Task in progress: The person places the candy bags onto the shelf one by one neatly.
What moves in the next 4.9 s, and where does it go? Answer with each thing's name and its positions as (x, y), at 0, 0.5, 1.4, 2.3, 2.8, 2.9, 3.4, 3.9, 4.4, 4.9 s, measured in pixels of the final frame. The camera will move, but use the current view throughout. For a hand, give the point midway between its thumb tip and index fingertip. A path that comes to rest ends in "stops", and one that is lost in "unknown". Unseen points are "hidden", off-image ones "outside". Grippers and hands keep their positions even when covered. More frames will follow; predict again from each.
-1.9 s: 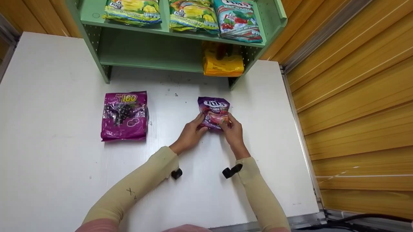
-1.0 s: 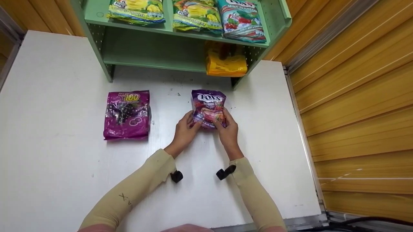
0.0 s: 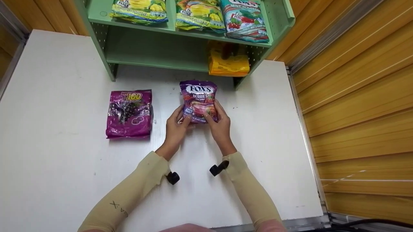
purple Fox's Berries candy bag: (199, 102) (191, 96) (187, 80) (188, 72) (187, 69) (187, 69) (186, 67) (185, 65) (185, 61) (185, 58)
left hand: (190, 112) (182, 107) (178, 91) (177, 82) (175, 82) (174, 83) (177, 86) (177, 81) (179, 77) (178, 74)
right hand: (213, 107) (206, 102) (202, 87) (204, 88) (203, 83) (202, 82) (201, 82) (200, 78) (197, 75) (198, 72)

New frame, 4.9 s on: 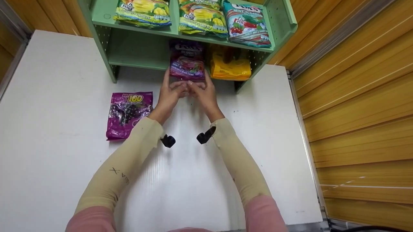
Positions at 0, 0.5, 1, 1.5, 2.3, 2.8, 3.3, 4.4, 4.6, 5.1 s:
left hand: (180, 77) (179, 74) (175, 73) (170, 84) (138, 100) (124, 117) (122, 128) stops
right hand: (200, 76) (200, 73) (201, 76) (188, 89) (161, 113) (152, 128) (152, 128) (147, 125) stops

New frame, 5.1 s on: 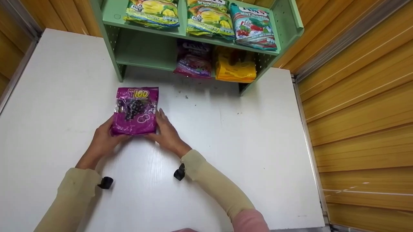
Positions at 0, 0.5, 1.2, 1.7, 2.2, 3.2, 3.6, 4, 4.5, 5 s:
magenta Lot 100 gummy bag: (136, 111) (137, 104) (140, 91) (143, 82) (146, 77) (146, 69) (145, 64) (146, 61) (145, 57) (146, 54)
left hand: (128, 125) (130, 118) (130, 106) (134, 97) (137, 91) (137, 80) (134, 77) (134, 77) (140, 79) (147, 78)
right hand: (151, 122) (154, 116) (159, 106) (163, 98) (164, 92) (167, 84) (167, 82) (166, 91) (165, 86) (161, 85)

